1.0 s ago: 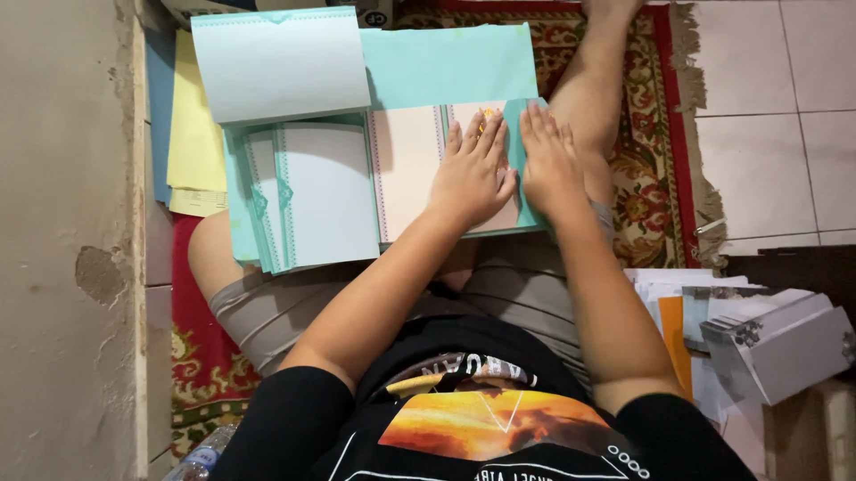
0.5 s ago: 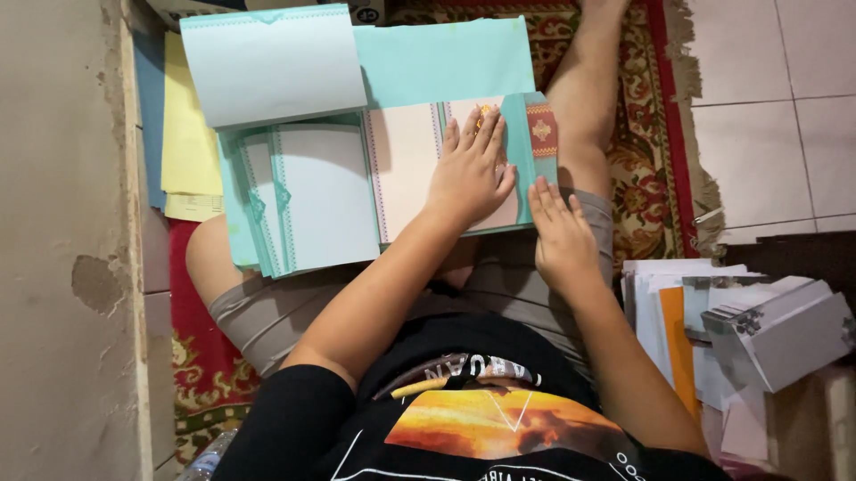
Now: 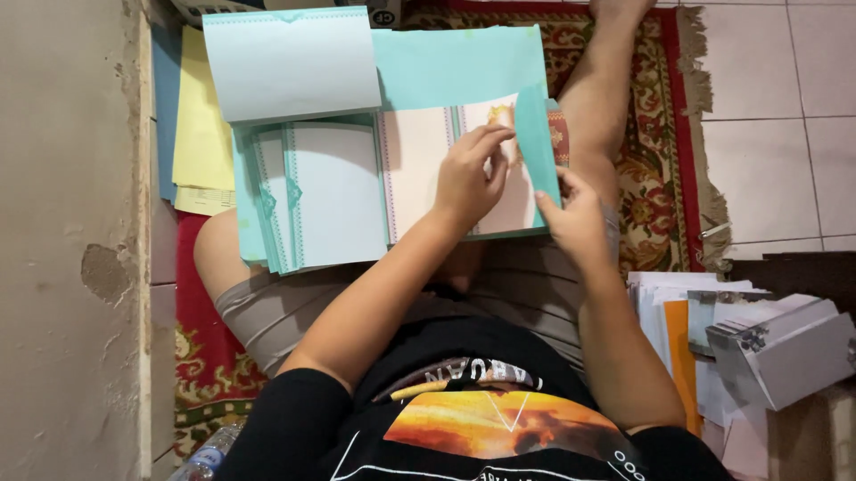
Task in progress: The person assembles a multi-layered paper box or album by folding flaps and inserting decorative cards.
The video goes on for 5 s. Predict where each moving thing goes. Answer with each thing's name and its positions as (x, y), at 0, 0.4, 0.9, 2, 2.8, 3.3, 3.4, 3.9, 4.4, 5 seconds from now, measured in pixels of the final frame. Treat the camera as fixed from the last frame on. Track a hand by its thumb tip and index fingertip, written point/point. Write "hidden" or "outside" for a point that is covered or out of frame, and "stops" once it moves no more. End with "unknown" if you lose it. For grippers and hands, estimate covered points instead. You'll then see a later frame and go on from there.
left hand: (504, 152)/(517, 134) (490, 131)/(488, 132) (444, 171)/(437, 137) (484, 155)/(473, 110) (482, 156)/(468, 110) (488, 181)/(453, 135) (484, 199)/(455, 154) (475, 153)/(438, 113) stops
right hand: (538, 193)/(546, 165) (480, 233)/(491, 207) (495, 239)/(495, 187) (495, 186)/(503, 143) (489, 151)/(497, 108) (493, 181)/(502, 139) (492, 167)/(501, 125) (492, 181)/(501, 139) (488, 203)/(502, 159) (488, 191)/(504, 147)

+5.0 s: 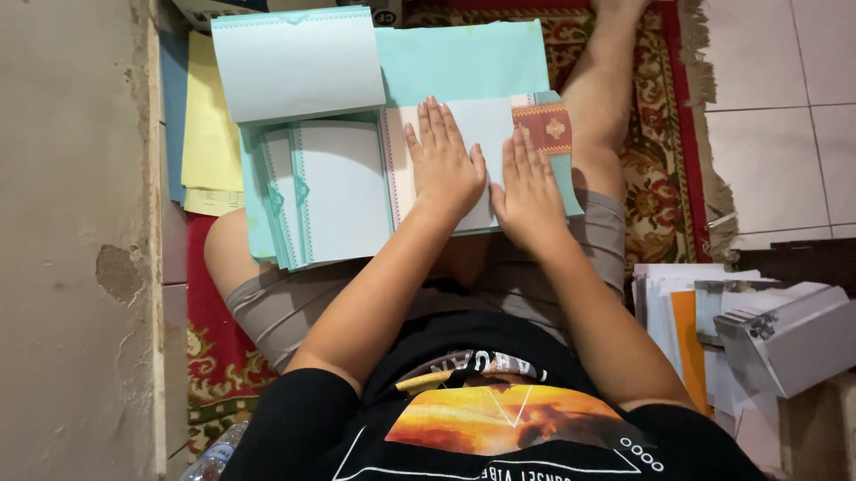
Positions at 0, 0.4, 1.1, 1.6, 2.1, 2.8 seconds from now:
folding invitation card with teal trim: (477, 166) (476, 164) (474, 163) (478, 154) (383, 199) (332, 200)
left hand: (478, 150)/(443, 109) (478, 149)/(441, 109) (487, 222)/(476, 175) (480, 225)/(492, 189) (408, 259)/(388, 230) (316, 223)/(305, 209)
right hand: (493, 187)/(508, 143) (484, 140)/(501, 101) (486, 157)/(502, 117) (519, 179)/(527, 146) (433, 235)/(428, 187) (381, 258)/(345, 217)

